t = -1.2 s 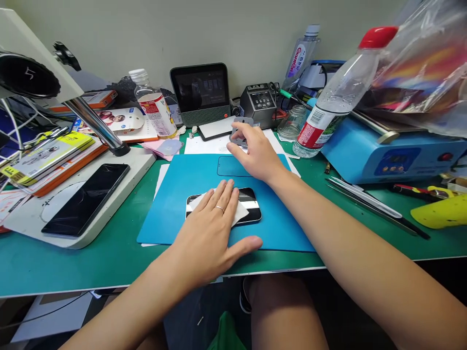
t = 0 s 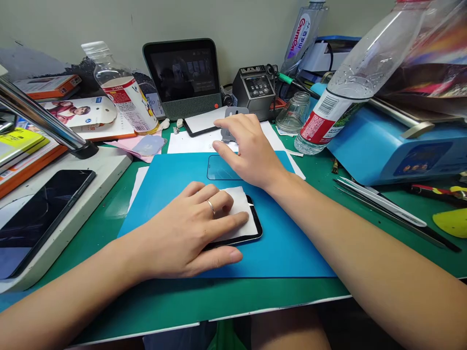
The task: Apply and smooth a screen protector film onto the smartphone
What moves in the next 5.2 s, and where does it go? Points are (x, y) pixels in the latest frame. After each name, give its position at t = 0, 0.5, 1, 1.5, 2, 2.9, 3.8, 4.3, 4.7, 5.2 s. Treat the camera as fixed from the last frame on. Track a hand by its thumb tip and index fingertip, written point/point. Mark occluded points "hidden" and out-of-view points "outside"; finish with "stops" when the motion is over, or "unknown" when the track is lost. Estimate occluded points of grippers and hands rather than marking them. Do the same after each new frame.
white cleaning cloth: (237, 212) (236, 210) (242, 209) (237, 207) (242, 207) (233, 205) (230, 199) (206, 216) (161, 225) (187, 219)
left hand: (240, 252)/(246, 221) (245, 255)/(247, 222) (252, 251)/(250, 222) (245, 251)/(248, 218) (252, 263)/(253, 220) (246, 257)/(253, 207) (236, 233)/(236, 194) (222, 284)/(231, 222) (186, 287)/(192, 224) (240, 278)/(218, 213)

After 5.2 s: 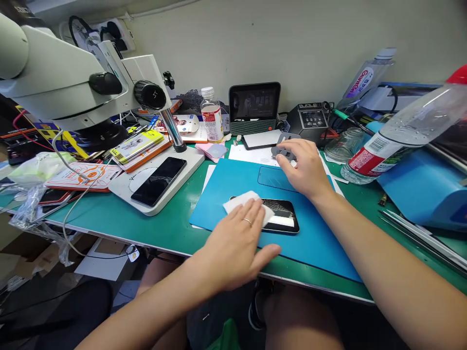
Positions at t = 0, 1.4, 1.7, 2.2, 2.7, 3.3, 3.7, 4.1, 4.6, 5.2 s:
white cleaning cloth: (247, 206) (223, 225) (253, 210) (239, 200) (249, 214) (226, 210) (236, 200) (248, 196) (245, 191) (237, 187)
black smartphone with silver edges: (271, 216) (271, 216) (271, 216) (271, 216) (271, 216) (271, 216) (271, 216) (273, 214) (264, 202) (242, 194)
left hand: (282, 250)/(267, 210) (255, 270)/(247, 223) (304, 261)/(275, 212) (278, 234)/(259, 199) (312, 269)/(274, 215) (257, 261)/(246, 214) (240, 222)/(253, 205) (249, 225)/(262, 204) (246, 205)/(255, 190) (230, 177)/(237, 178)
right hand: (277, 155)/(273, 149) (277, 157)/(273, 151) (276, 157)/(271, 151) (278, 157)/(274, 152) (276, 158)/(272, 151) (277, 158)/(272, 152) (276, 160)/(270, 154) (268, 169)/(261, 165) (258, 183)/(257, 186) (259, 181)/(254, 182)

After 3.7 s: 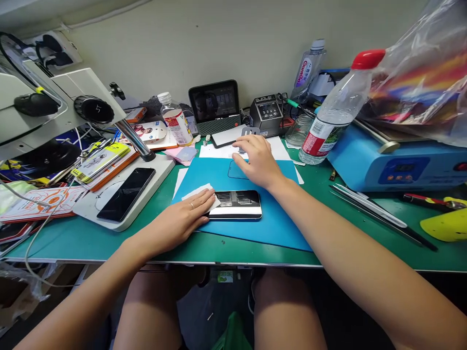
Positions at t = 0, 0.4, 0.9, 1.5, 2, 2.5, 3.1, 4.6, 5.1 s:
white cleaning cloth: (202, 197) (213, 192) (211, 187) (203, 185) (218, 194) (211, 189) (201, 197) (219, 188) (220, 191)
black smartphone with silver edges: (232, 205) (233, 204) (217, 191) (174, 192) stops
left hand: (207, 217)/(220, 199) (215, 218)/(227, 197) (213, 200)/(221, 185) (196, 176)/(204, 176) (211, 200)/(222, 196) (192, 173)/(200, 177) (192, 167)/(200, 171) (178, 152)/(204, 156) (168, 150)/(199, 153)
right hand: (235, 153)/(230, 149) (229, 163)/(224, 160) (220, 178)/(223, 180) (221, 176)/(219, 177) (223, 173)/(219, 173) (214, 207)/(201, 192) (205, 230)/(193, 191) (196, 198)/(219, 170) (199, 199)/(221, 171)

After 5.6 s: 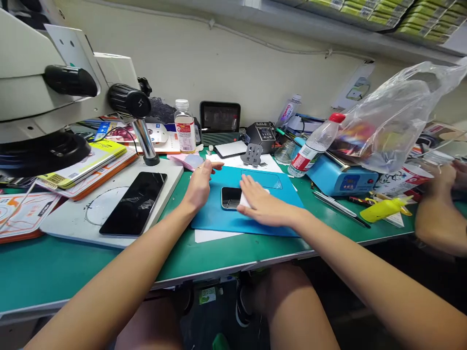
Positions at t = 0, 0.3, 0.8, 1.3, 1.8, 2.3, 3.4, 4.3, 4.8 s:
white cleaning cloth: (247, 199) (230, 191) (234, 191) (242, 192) (233, 200) (222, 199) (230, 198) (218, 191) (254, 201)
left hand: (207, 157)/(225, 164) (204, 155)/(221, 165) (203, 156)/(215, 164) (204, 156)/(213, 164) (197, 154)/(209, 161) (186, 153)/(197, 155) (204, 155)/(215, 166) (199, 155)/(210, 162) (200, 158)/(213, 165)
right hand: (231, 209)/(233, 180) (208, 201)/(218, 173) (217, 201)/(224, 173) (229, 200)/(234, 174) (221, 211)/(224, 183) (205, 214)/(214, 181) (213, 221)/(219, 183) (196, 205)/(204, 176) (241, 212)/(240, 183)

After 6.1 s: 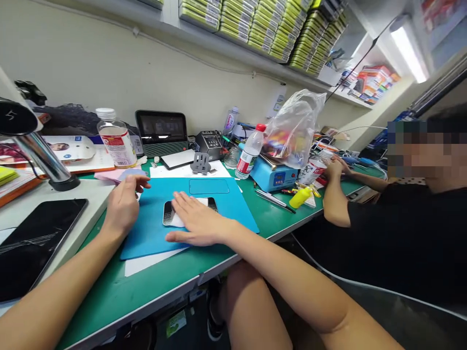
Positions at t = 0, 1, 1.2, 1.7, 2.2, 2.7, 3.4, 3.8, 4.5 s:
white cleaning cloth: (181, 216) (185, 212) (180, 201) (182, 202) (193, 206) (185, 213) (182, 202) (195, 211) (181, 213)
right hand: (161, 240)/(169, 200) (162, 235)/(168, 197) (150, 222)/(165, 189) (153, 221)/(168, 188) (171, 221)/(181, 191) (161, 232)/(171, 196) (152, 223)/(166, 189) (176, 233)/(181, 196) (158, 234)/(167, 196)

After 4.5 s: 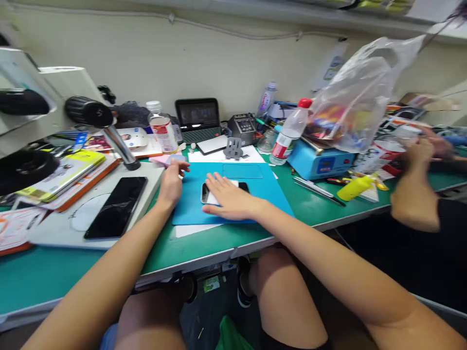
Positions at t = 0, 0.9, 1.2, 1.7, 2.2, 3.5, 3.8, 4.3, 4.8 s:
white cleaning cloth: (217, 194) (219, 184) (205, 190) (225, 187) (211, 193) (218, 190) (218, 190) (221, 192) hidden
right hand: (199, 210)/(204, 179) (200, 192)/(209, 169) (175, 209)/(189, 178) (208, 197)/(218, 173) (189, 210)/(200, 178) (199, 207)/(204, 177) (204, 208)/(203, 176) (211, 178)/(211, 176) (211, 178)/(206, 169)

